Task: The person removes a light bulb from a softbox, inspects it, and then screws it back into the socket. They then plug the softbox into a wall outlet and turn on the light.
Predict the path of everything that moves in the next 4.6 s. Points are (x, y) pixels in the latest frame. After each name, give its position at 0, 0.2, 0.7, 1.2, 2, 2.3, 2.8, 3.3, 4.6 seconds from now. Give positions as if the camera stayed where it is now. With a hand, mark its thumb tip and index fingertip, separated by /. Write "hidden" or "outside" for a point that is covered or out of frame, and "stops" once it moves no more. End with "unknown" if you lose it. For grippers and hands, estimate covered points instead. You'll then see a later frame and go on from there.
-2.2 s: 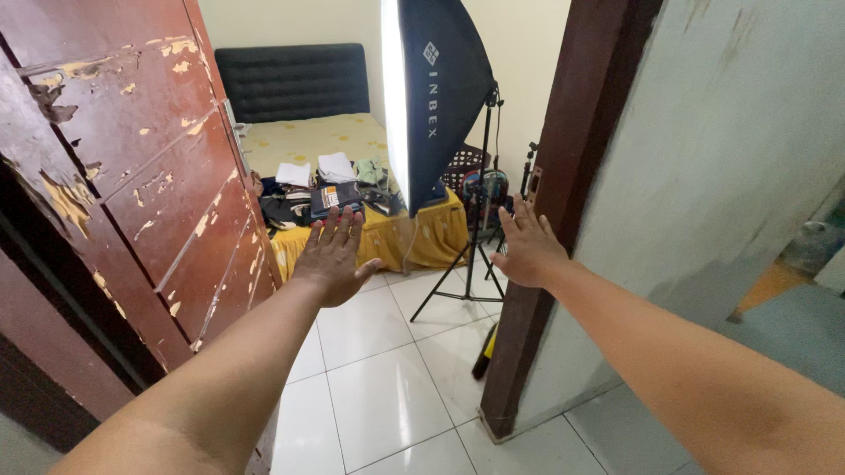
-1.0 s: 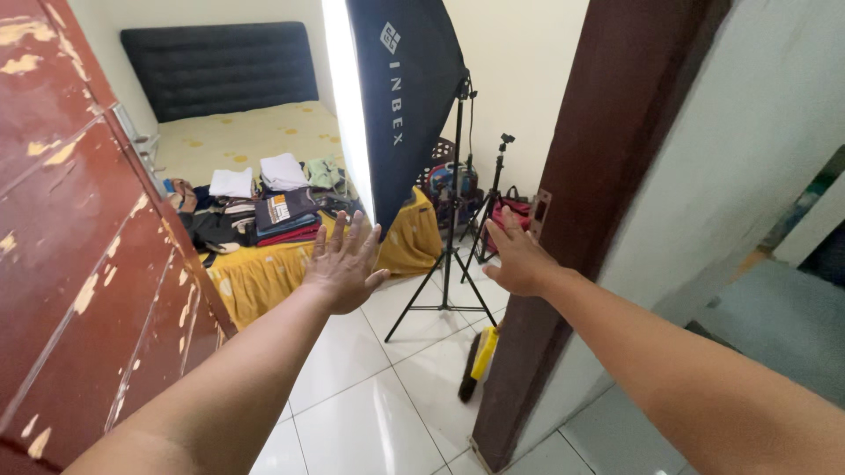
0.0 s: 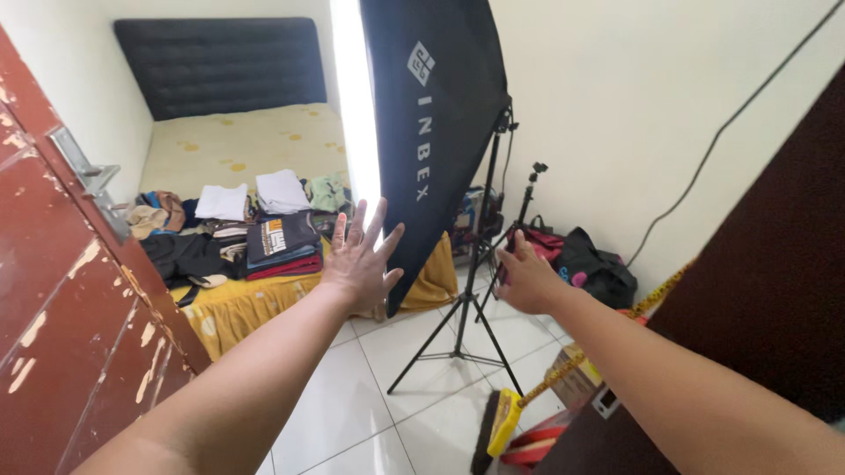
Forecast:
black INBEX softbox on stand: (425, 125) (425, 125) (425, 125) (425, 125) (379, 80) (367, 80) (372, 82) (388, 91) (374, 76)
white diffuser cloth with black edge: (355, 119) (355, 119) (355, 119) (355, 119) (322, 79) (301, 76) (300, 37) hidden hidden
left hand: (400, 272)/(400, 225) (399, 261)/(402, 212) (347, 206)/(345, 169) (342, 182)/(344, 157) (325, 158)/(330, 157) (328, 161)/(328, 157) (349, 162)/(342, 117) (351, 163)/(348, 125) (338, 157)/(328, 115)
right hand: (498, 294)/(500, 249) (484, 282)/(486, 240) (466, 261)/(474, 224) (422, 232)/(439, 210) (353, 204)/(373, 178) (389, 193)/(405, 175) (409, 165)/(423, 153) (466, 137)/(471, 142) (475, 151)/(469, 133)

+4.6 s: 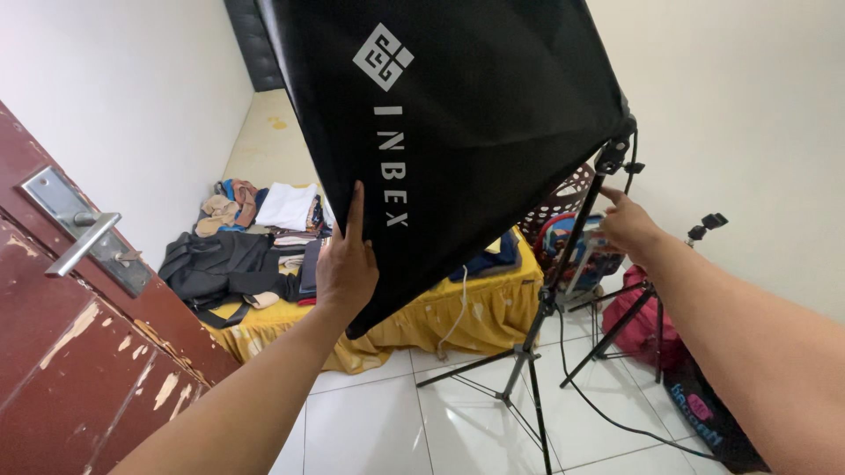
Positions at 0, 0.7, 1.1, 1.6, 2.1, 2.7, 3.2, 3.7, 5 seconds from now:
black INBEX softbox on stand: (442, 125) (445, 120) (427, 118) (427, 118) (427, 118) (427, 118) (440, 103) (457, 115) (430, 123)
black power cord with switch and plug: (564, 336) (624, 250) (629, 234) (607, 302) (569, 319) (535, 320) (545, 320) (546, 318) outside
left hand: (368, 245)/(355, 184) (467, 309)/(502, 268) (500, 307)/(522, 265) (501, 308)/(526, 266) (494, 321)/(517, 274) (507, 306)/(528, 258) (378, 247)/(334, 210) (411, 291)/(366, 237) (453, 315)/(466, 262)
right hand: (607, 227)/(600, 192) (603, 271)/(620, 241) (596, 249)/(597, 240) (604, 285)/(595, 291) (597, 274)/(596, 277) (570, 289)/(568, 291) (571, 290)/(566, 293) (564, 284)/(557, 287) (607, 354)/(603, 340)

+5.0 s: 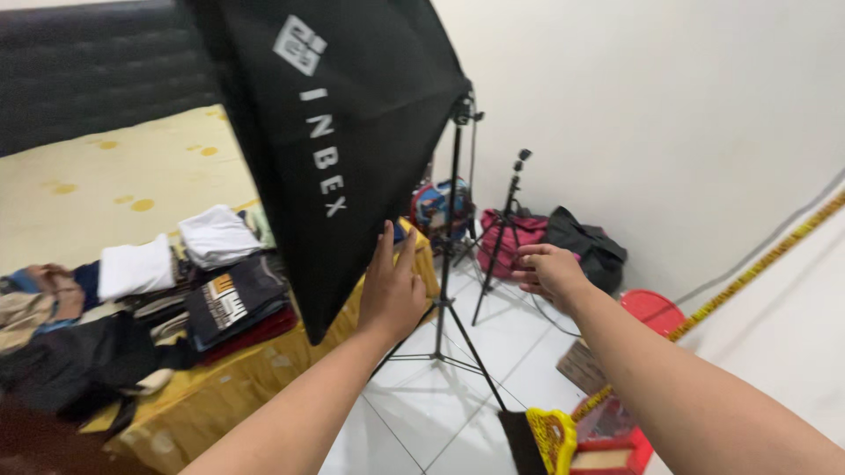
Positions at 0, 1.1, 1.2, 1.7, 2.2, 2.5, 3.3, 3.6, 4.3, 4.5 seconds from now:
black power cord with switch and plug: (561, 323) (561, 323) (561, 323) (561, 323) (478, 231) (497, 245) (521, 226) (520, 236) (526, 246) (515, 249)
left hand: (416, 277)/(409, 230) (819, 132)/(843, 106) (808, 138)/(831, 112) (493, 224)/(496, 221) (454, 239)/(453, 235) (453, 237)/(454, 234) (467, 249)/(469, 246) (474, 246)/(477, 243) (488, 250)/(485, 242) (512, 236)/(508, 231)
right hand: (526, 260)/(518, 253) outside outside (552, 210)/(558, 200) (464, 228)/(463, 228) (484, 227)/(481, 241) (502, 226)/(498, 214) (505, 228)/(497, 227) (512, 226)/(506, 233) (509, 240)/(495, 237)

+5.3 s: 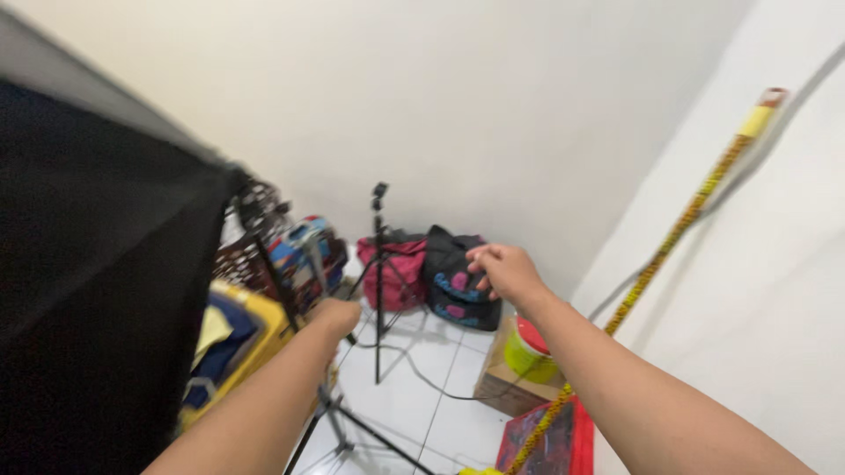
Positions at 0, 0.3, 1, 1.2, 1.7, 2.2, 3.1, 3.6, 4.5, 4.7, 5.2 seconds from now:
black INBEX softbox on stand: (99, 277) (99, 277) (99, 277) (99, 277) (99, 277) (99, 277) (99, 277) (99, 277) (99, 277) (99, 277) (91, 234)
black power cord with switch and plug: (442, 389) (675, 233) (835, 68) outside outside outside (599, 109) (301, 172) (314, 330) stops
left hand: (352, 308)/(342, 316) (437, 298)/(417, 323) (653, 142)/(653, 166) (660, 113)/(657, 131) outside outside (598, 84)/(605, 94) (252, 112)/(227, 99) (241, 403)/(238, 375) outside/(217, 472) outside
right hand: (480, 255)/(469, 256) (755, 94)/(737, 120) outside outside outside outside outside/(602, 9) (294, 177)/(289, 188) (310, 220)/(308, 190) (303, 281)/(300, 258) outside/(241, 473)

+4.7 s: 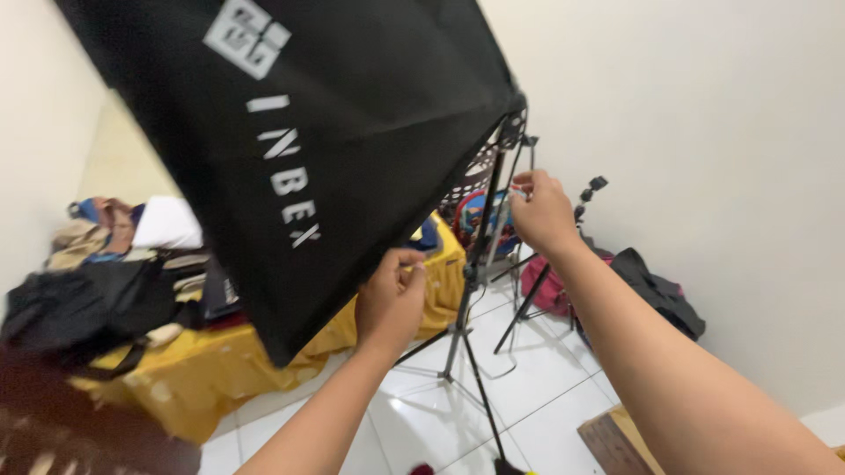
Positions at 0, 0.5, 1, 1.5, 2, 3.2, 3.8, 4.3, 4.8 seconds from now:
black INBEX softbox on stand: (304, 139) (386, 115) (426, 136) (456, 156) (502, 177) (495, 216) (507, 170) (511, 165) (513, 184)
white diffuser cloth with black edge: hidden hidden (274, 139) (304, 156) (335, 188) (337, 241) (311, 146) (257, 149) (224, 162)
left hand: (421, 266)/(420, 265) (325, 325)/(262, 323) (279, 313)/(264, 314) (292, 353)/(296, 351) (336, 440)/(343, 425) outside (280, 382)/(258, 318) (336, 370)/(316, 365) (177, 326)/(192, 352)
right hand: (515, 197)/(520, 182) (392, 318)/(407, 293) (342, 323)/(372, 303) (340, 332)/(345, 330) (408, 387)/(407, 386) (424, 438)/(418, 427) (434, 366)/(440, 358) (342, 369)/(375, 379) (429, 370)/(443, 376)

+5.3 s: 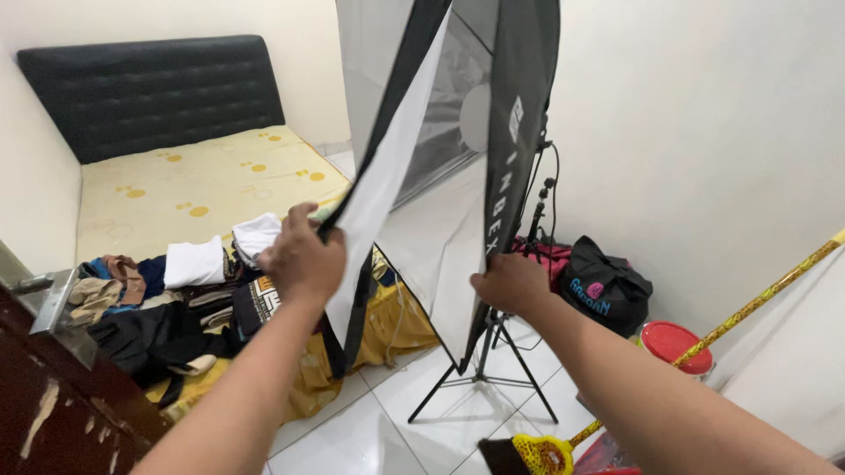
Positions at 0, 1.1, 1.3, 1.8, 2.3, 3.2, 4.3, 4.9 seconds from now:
black INBEX softbox on stand: (488, 165) (515, 135) (520, 131) (526, 125) (506, 103) (487, 115) (499, 161) (535, 155)
white diffuser cloth with black edge: (379, 145) (421, 114) (429, 108) (436, 99) (409, 98) (371, 137) (319, 182) (324, 138)
left hand: (333, 229)/(315, 212) outside outside outside outside (293, 24)/(254, 24) (372, 272)/(341, 240) (414, 182)/(381, 129)
right hand: (475, 276)/(491, 278) outside outside outside outside outside (549, 270)/(580, 248) (612, 246)/(713, 240)

